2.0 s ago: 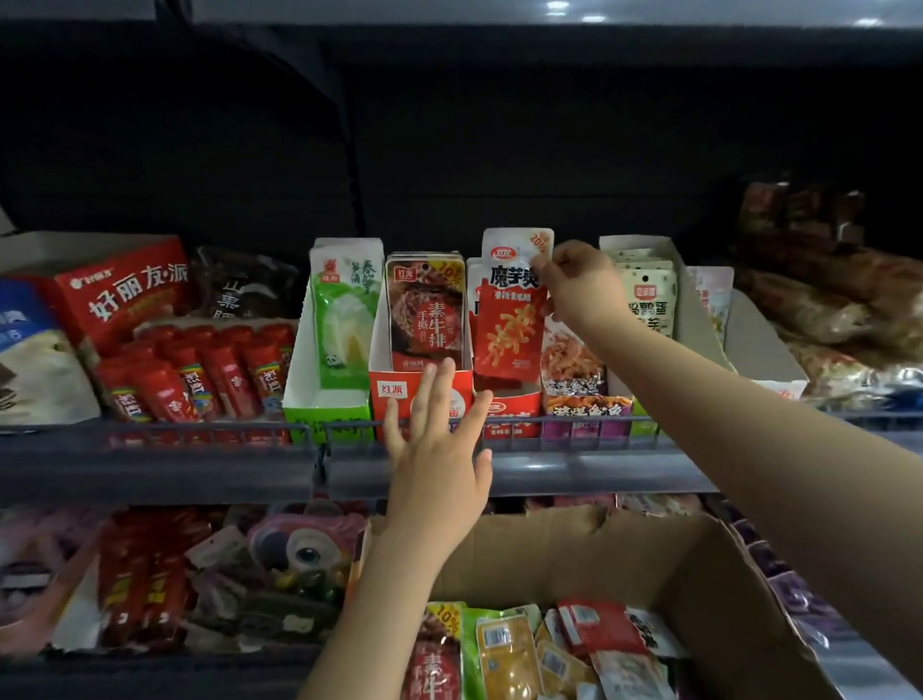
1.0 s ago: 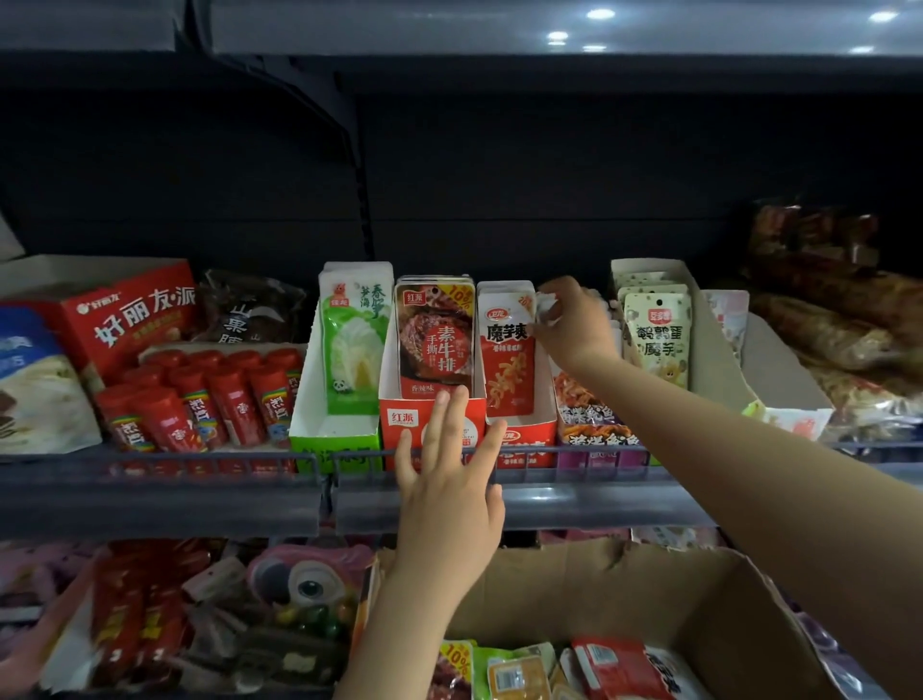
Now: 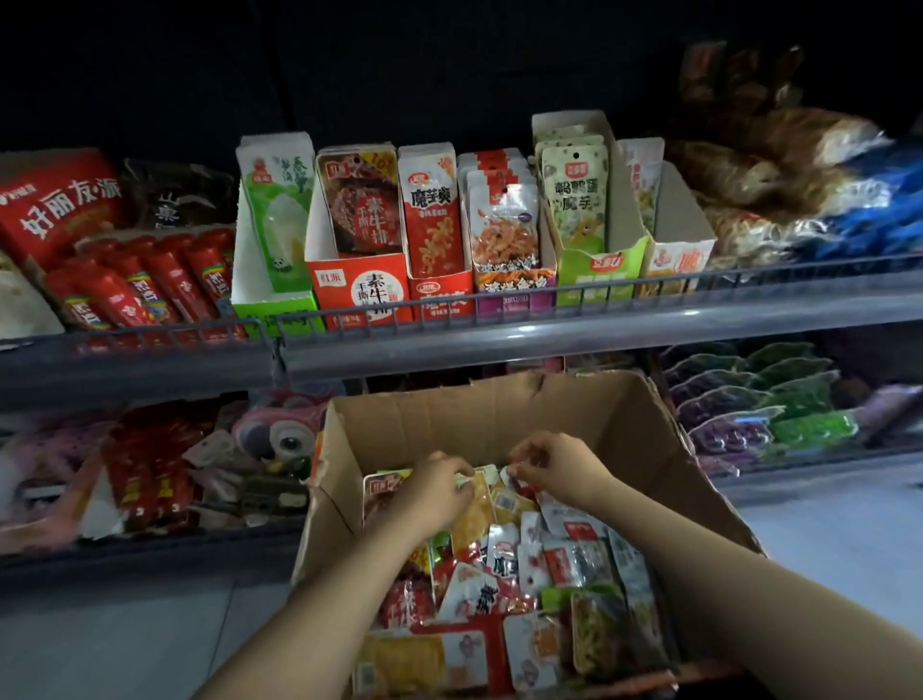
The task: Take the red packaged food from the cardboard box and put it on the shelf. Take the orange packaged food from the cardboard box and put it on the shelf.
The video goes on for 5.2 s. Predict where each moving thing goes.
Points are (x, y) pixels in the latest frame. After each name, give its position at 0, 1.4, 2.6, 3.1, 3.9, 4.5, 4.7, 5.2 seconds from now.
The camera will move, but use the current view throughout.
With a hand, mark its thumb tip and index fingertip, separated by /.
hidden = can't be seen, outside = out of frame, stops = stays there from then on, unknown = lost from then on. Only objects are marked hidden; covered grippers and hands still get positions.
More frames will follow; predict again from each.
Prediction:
orange and white snack packet: (470, 517) (480, 463) (507, 397) (562, 335) (673, 136) (645, 193) (642, 201) (640, 201)
left hand: (475, 479)/(474, 466) (465, 438)/(465, 441) (486, 410)/(488, 403) (539, 290)/(537, 277) (669, 95)/(669, 95) (636, 158)/(647, 138) (633, 152)/(639, 141) (633, 152)/(630, 136)
right hand: (508, 467)/(510, 458) (499, 432)/(492, 454) (517, 392)/(521, 390) (582, 322)/(572, 314) (661, 278)/(672, 227) (656, 283)/(676, 225) stops

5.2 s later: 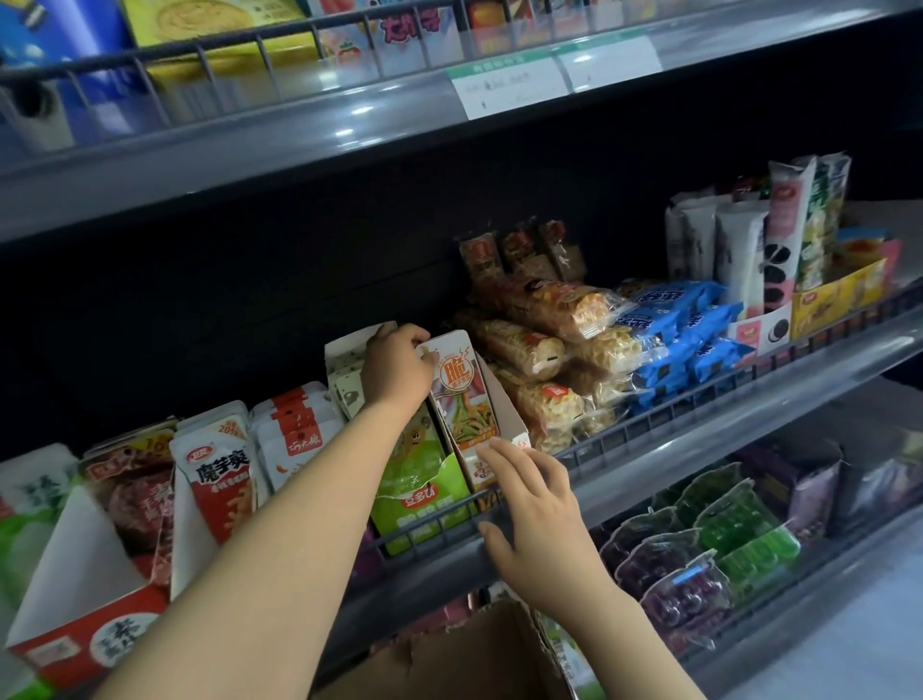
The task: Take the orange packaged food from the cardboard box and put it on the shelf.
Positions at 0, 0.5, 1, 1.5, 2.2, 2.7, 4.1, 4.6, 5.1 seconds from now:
orange and white snack packet: outside outside outside outside outside outside (410, 371) (454, 369) (463, 387)
left hand: (432, 351)/(427, 336) (379, 503)/(396, 484) outside outside outside outside (349, 337)/(346, 341) (426, 320)/(423, 323) (434, 349)/(432, 338)
right hand: (477, 510)/(474, 433) (434, 580)/(428, 525) outside outside outside outside (476, 517)/(474, 440) (490, 506)/(475, 439) (491, 502)/(473, 436)

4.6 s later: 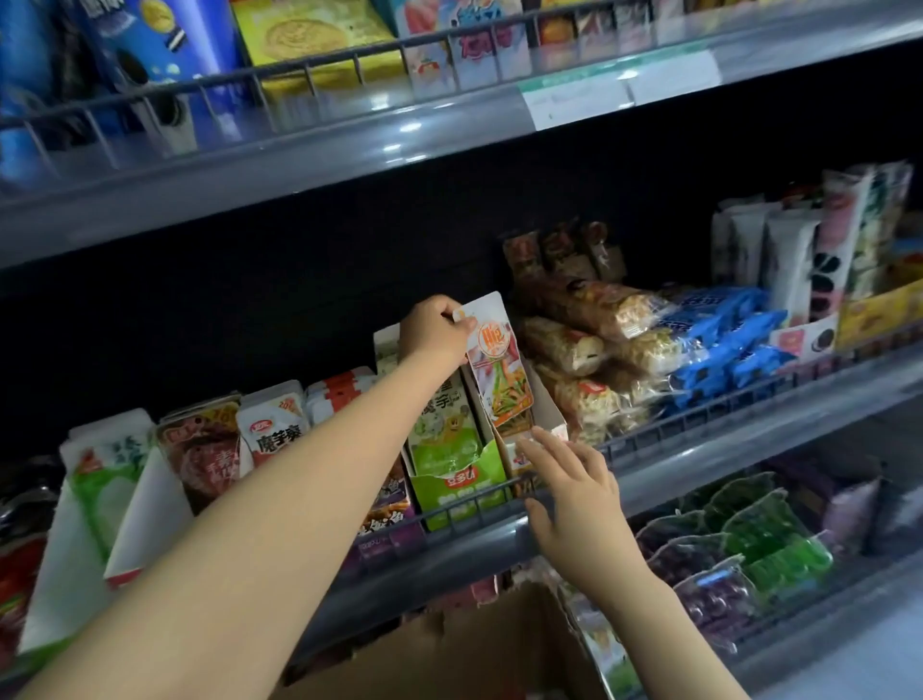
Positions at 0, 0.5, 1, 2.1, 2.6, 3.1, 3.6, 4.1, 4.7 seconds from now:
orange and white snack packet: (496, 361) (501, 380) (500, 382) (492, 376) stops
orange and white snack packet: hidden hidden hidden outside outside outside outside outside (421, 569)
left hand: (472, 314)/(470, 317) (476, 341)/(474, 332) (467, 344)/(456, 325) outside outside outside outside outside (350, 498)/(353, 494)
right hand: (528, 491)/(516, 428) (529, 487)/(514, 425) (527, 484)/(515, 419) outside outside outside outside outside (474, 562)/(462, 519)

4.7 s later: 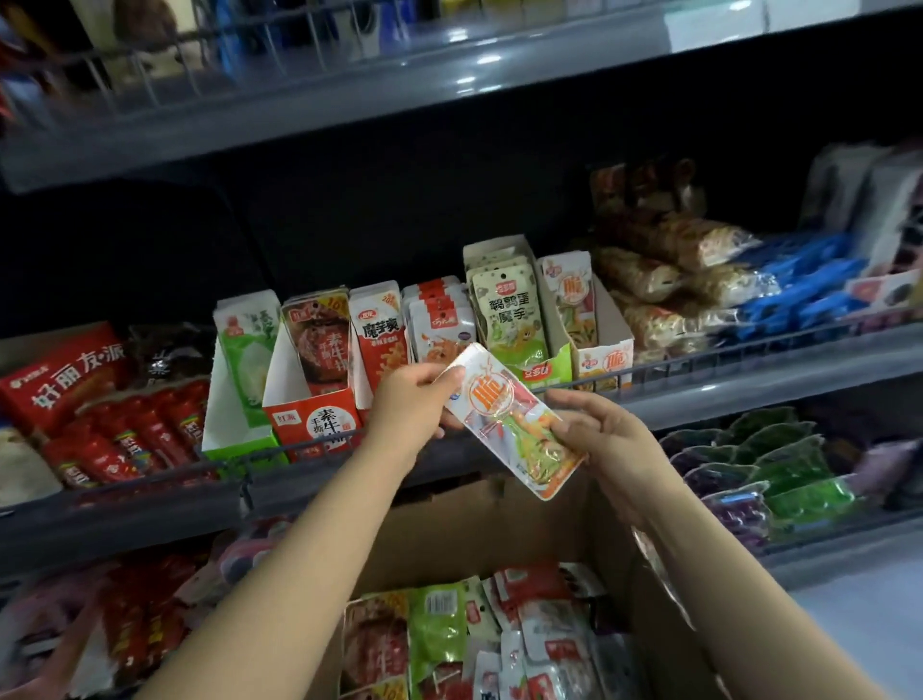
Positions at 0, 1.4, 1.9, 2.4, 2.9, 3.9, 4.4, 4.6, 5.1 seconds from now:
orange and white snack packet: (512, 421) (583, 301) (577, 303) (578, 303) (571, 292) stops
red and white konjac snack packet: hidden hidden hidden hidden hidden (514, 668) (463, 609) (455, 592) (436, 453)
left hand: (456, 366)/(455, 366) (574, 249)/(573, 254) (566, 262)/(565, 255) (560, 259)/(559, 251) (492, 420)/(509, 409) (505, 635)/(508, 626) (433, 564)/(442, 555) (416, 529)/(422, 521) (359, 449)/(361, 415)
right hand: (552, 425)/(543, 395) (605, 380)/(600, 334) (593, 383)/(600, 332) (593, 385)/(601, 332) (532, 468)/(524, 431) (531, 635)/(525, 605) (471, 562)/(470, 562) (458, 529)/(471, 547) (431, 395)/(441, 413)

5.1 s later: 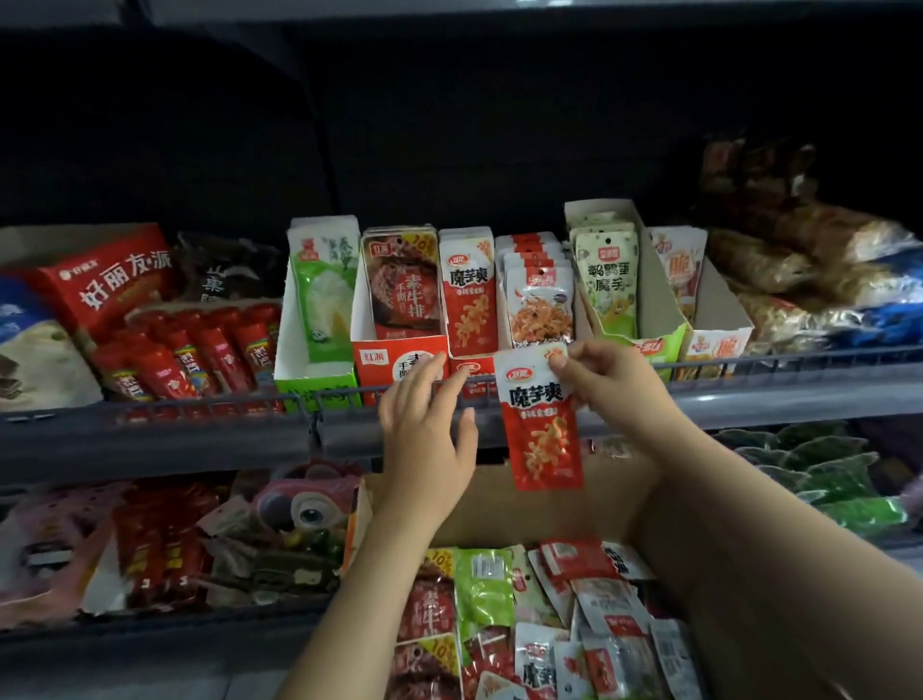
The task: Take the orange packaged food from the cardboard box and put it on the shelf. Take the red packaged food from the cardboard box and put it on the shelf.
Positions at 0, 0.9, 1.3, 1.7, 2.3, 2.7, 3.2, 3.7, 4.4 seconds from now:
red and white konjac snack packet: (538, 417) (471, 286) (472, 292) stops
red and white konjac snack packet: (538, 668) (538, 668) (538, 668) (538, 668) (538, 668) (538, 668) (538, 668) (528, 631) (528, 451)
left hand: (467, 401)/(462, 366) (470, 413)/(455, 357) (466, 415)/(455, 358) (465, 417)/(456, 355) (492, 447)/(495, 417) (519, 549)/(517, 531) (528, 623)/(518, 616) (513, 560)/(515, 574) (469, 401)/(465, 386)
right hand: (551, 355)/(560, 376) (481, 222)/(487, 233) (485, 238)/(491, 242) (485, 268)/(495, 243) (523, 384)/(526, 369) (553, 513)/(554, 505) (545, 612)/(539, 607) (539, 586)/(556, 594) (544, 397)/(557, 422)

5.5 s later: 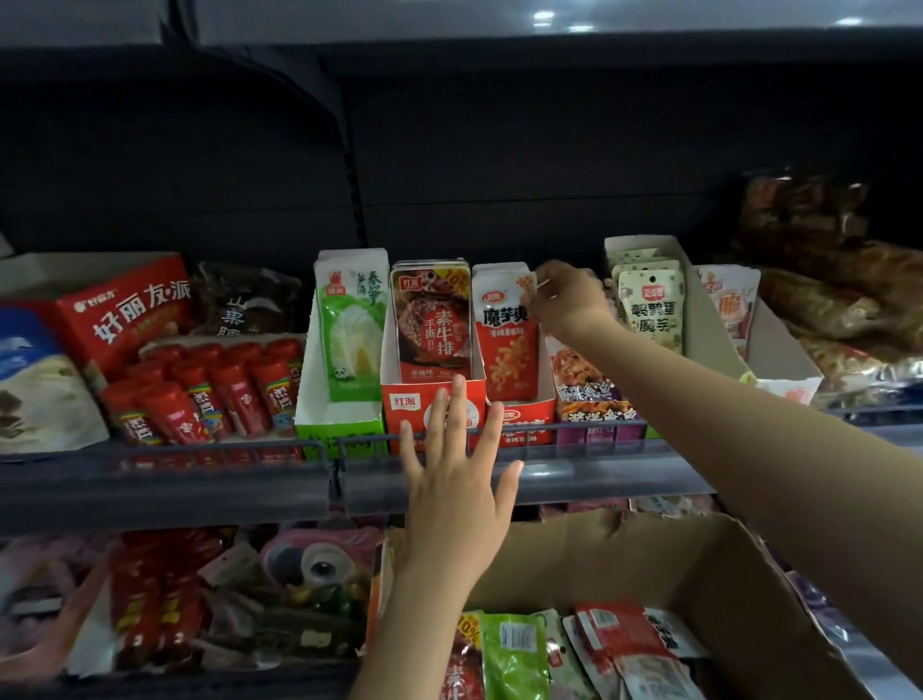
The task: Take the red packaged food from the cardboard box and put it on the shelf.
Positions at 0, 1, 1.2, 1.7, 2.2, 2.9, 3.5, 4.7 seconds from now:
red and white konjac snack packet: hidden hidden hidden outside outside (581, 638) (594, 369) (516, 339)
left hand: (515, 457)/(491, 402) (531, 465)/(534, 438) (560, 508)/(567, 481) (595, 664)/(594, 636) outside (551, 586)/(552, 594) (547, 310)/(540, 312) (494, 302)/(482, 297)
right hand: (522, 289)/(527, 281) (562, 348)/(558, 328) (592, 418)/(592, 405) (617, 623)/(613, 615) outside (601, 598)/(615, 620) (600, 306)/(608, 329) (529, 299)/(537, 301)

